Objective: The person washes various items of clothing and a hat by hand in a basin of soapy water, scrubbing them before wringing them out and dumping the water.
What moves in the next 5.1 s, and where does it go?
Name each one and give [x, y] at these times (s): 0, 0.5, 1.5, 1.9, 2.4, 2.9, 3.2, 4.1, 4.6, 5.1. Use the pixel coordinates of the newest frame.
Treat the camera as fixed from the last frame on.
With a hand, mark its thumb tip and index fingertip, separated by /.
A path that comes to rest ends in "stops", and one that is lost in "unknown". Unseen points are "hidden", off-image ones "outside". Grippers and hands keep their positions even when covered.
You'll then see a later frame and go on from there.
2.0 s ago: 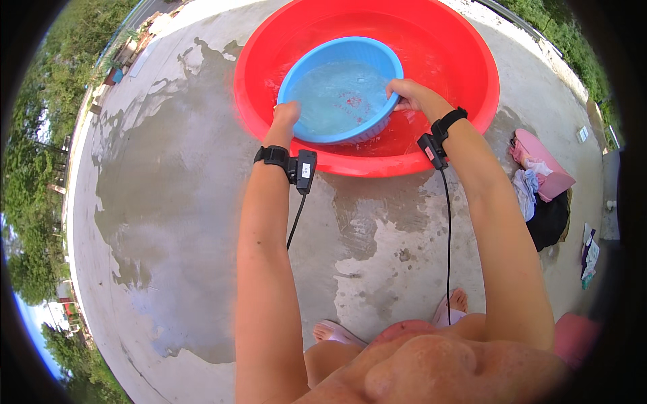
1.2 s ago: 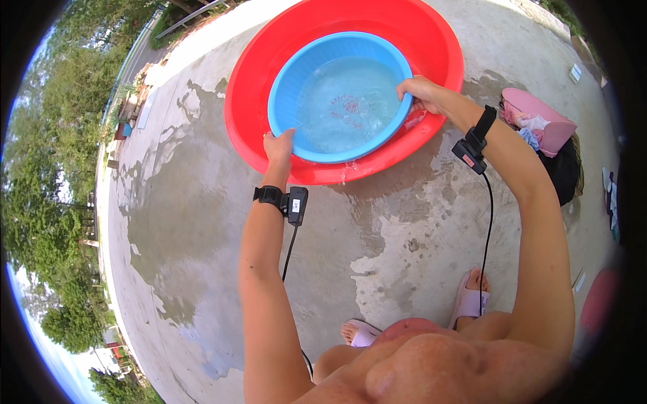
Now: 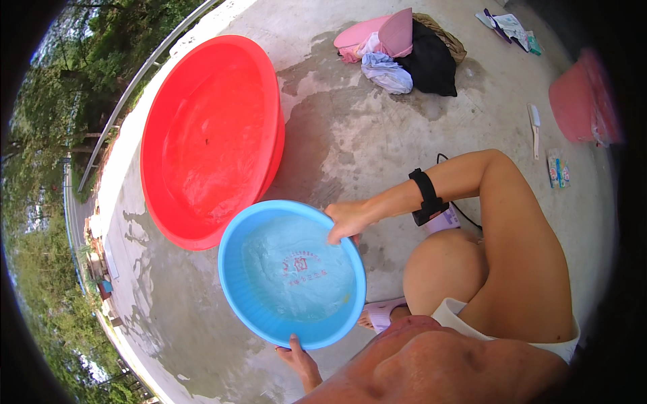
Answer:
blue plastic basin: [292, 274] [321, 247] [326, 236] stops
small black garment: [420, 53] [420, 53] [423, 48] [425, 44] [401, 43] [291, 224] [315, 244] [322, 220] [333, 222] [330, 230]
left hand: [292, 334]/[285, 329] [325, 302]/[321, 300] [310, 230]/[303, 224] [339, 179]/[332, 177] [317, 177]/[316, 176] [279, 228]/[293, 222] [313, 253]/[295, 250] [330, 227]/[313, 221] [289, 214]/[303, 212] [302, 212]/[313, 204]
right hand: [336, 242]/[328, 240] [362, 219]/[353, 216] [412, 65]/[412, 64] [414, 59]/[415, 58] [427, 18]/[413, 21] [304, 190]/[299, 191] [334, 219]/[307, 223] [326, 196]/[317, 193] [322, 207]/[316, 193] [305, 209]/[310, 201]

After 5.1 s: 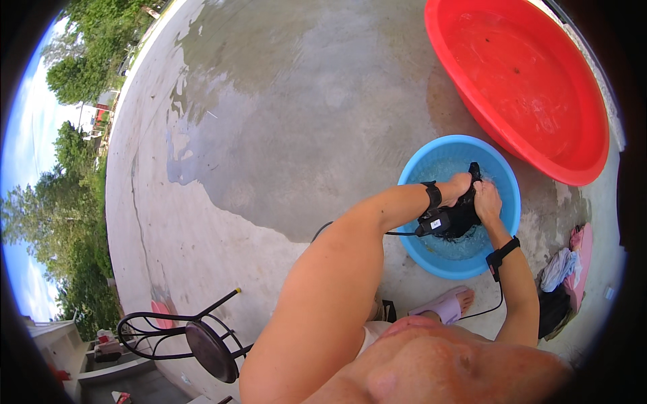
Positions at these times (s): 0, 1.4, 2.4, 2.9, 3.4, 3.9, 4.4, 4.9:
small black garment: [461, 209] [466, 204] [461, 193] [463, 215] [455, 213] [460, 214] [449, 219] [461, 210]
left hand: [474, 176]/[478, 188] [488, 176]/[481, 172] [464, 194]/[455, 173] [448, 221]/[458, 182] [461, 196]/[460, 186] [450, 224]/[449, 181] [446, 196]/[452, 186] [472, 191]/[457, 173]
right hand: [478, 182]/[480, 184] [483, 198]/[488, 192] [474, 203]/[476, 185] [454, 217]/[463, 190] [465, 199]/[470, 189] [460, 220]/[470, 192] [456, 206]/[457, 189] [471, 216]/[468, 199]

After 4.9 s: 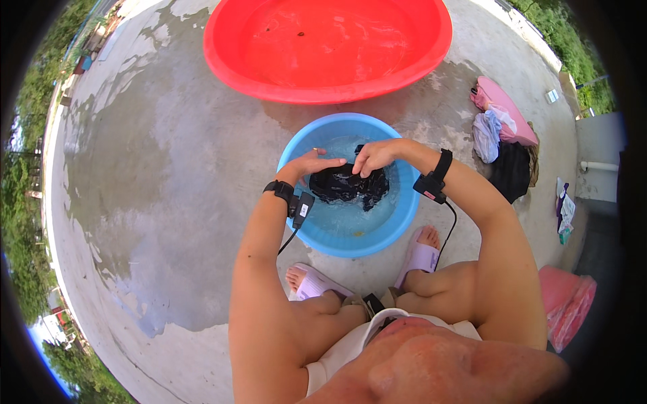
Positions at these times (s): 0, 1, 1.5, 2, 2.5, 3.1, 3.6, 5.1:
small black garment: [350, 183] [356, 188] [356, 197] [357, 196] [360, 193] [360, 196] [360, 188] [358, 196]
left hand: [342, 164]/[323, 158] [346, 164]/[338, 162] [352, 204]/[342, 176] [347, 185]/[345, 174] [365, 198]/[339, 165] [351, 188]/[342, 171] [360, 175]/[343, 169] [351, 199]/[343, 167]
right hand: [359, 182]/[348, 169] [349, 175]/[345, 166] [361, 195]/[354, 170] [359, 177]/[355, 173] [359, 184]/[352, 158] [350, 179]/[350, 173] [365, 171]/[362, 163] [356, 200]/[354, 169]

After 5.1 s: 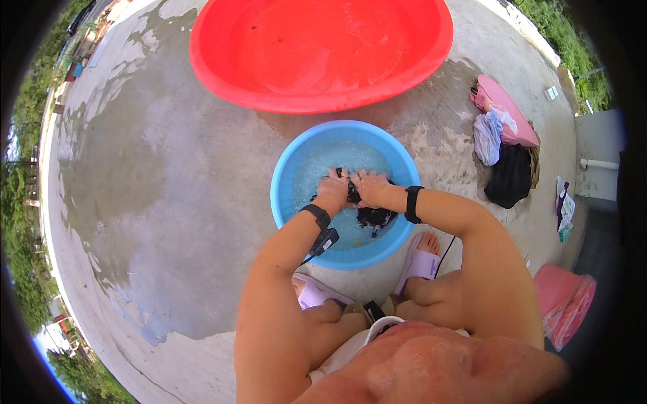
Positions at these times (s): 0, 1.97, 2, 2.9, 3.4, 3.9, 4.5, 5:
left hand: [354, 205]/[346, 171] [342, 188]/[343, 172] [344, 189]/[346, 170] [353, 189]/[348, 177] [356, 189]/[340, 174] [358, 198]/[348, 171] [353, 185]/[349, 174] [354, 201]/[347, 180]
right hand: [360, 207]/[358, 174] [357, 185]/[344, 166] [359, 186]/[346, 167] [366, 184]/[360, 178] [370, 192]/[364, 181] [363, 184]/[354, 170] [365, 185]/[357, 169] [358, 197]/[351, 182]

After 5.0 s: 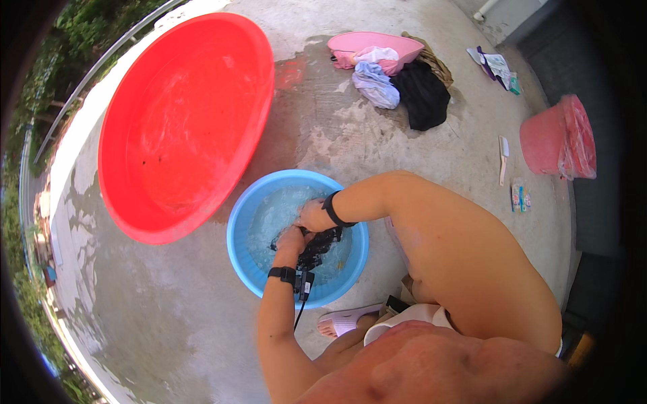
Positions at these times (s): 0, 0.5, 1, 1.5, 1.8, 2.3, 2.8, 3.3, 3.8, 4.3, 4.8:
small black garment: [314, 243] [298, 249] [299, 244] [305, 242] [293, 239] [274, 242] [269, 241] [267, 250] [279, 248] [284, 244] [289, 249]
left hand: [304, 240]/[287, 229] [278, 240]/[276, 235] [294, 246]/[267, 234] [290, 236]/[282, 230] [276, 240]/[275, 229] [252, 251]/[241, 248] [279, 255]/[288, 269] [255, 249]/[273, 241] [278, 248]/[277, 244] [293, 255]/[287, 266] [266, 246]/[270, 249]
right hand: [303, 235]/[289, 228] [283, 236]/[269, 228] [304, 233]/[282, 222] [292, 223]/[287, 221] [288, 222]/[270, 215] [310, 227]/[279, 216] [302, 239]/[286, 227] [274, 281]/[272, 276] [288, 225]/[282, 222] [297, 235]/[283, 232] [292, 243]/[286, 246]

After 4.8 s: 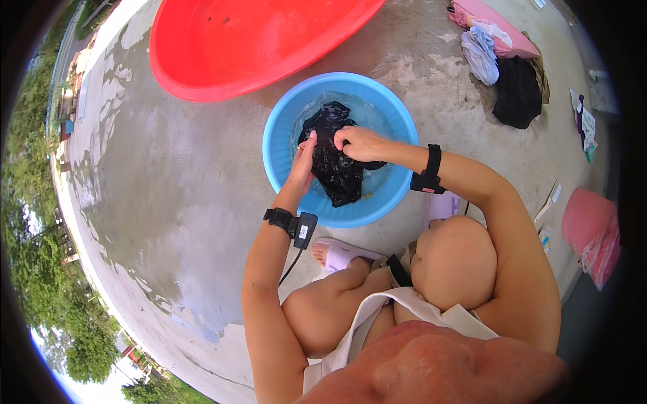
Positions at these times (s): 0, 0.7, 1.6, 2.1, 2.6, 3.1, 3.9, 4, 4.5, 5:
small black garment: [337, 154] [331, 160] [322, 149] [333, 158] [332, 151] [322, 157] [326, 132] [322, 137] [331, 132] [329, 159]
left hand: [316, 138]/[317, 144] [314, 136]/[324, 143] [294, 126]/[324, 134] [306, 138]/[320, 138] [316, 159]/[291, 149] [293, 134]/[324, 142] [319, 144]/[312, 149] [325, 148]/[311, 153] [300, 130]/[316, 141] [310, 133]/[328, 135]
right hand: [344, 149]/[336, 149] [327, 137]/[325, 131] [317, 169]/[308, 154] [321, 137]/[332, 139] [339, 151]/[325, 138] [305, 163]/[307, 153] [340, 143]/[324, 116] [345, 157]/[326, 127] [347, 145]/[328, 125] [310, 165]/[311, 156]

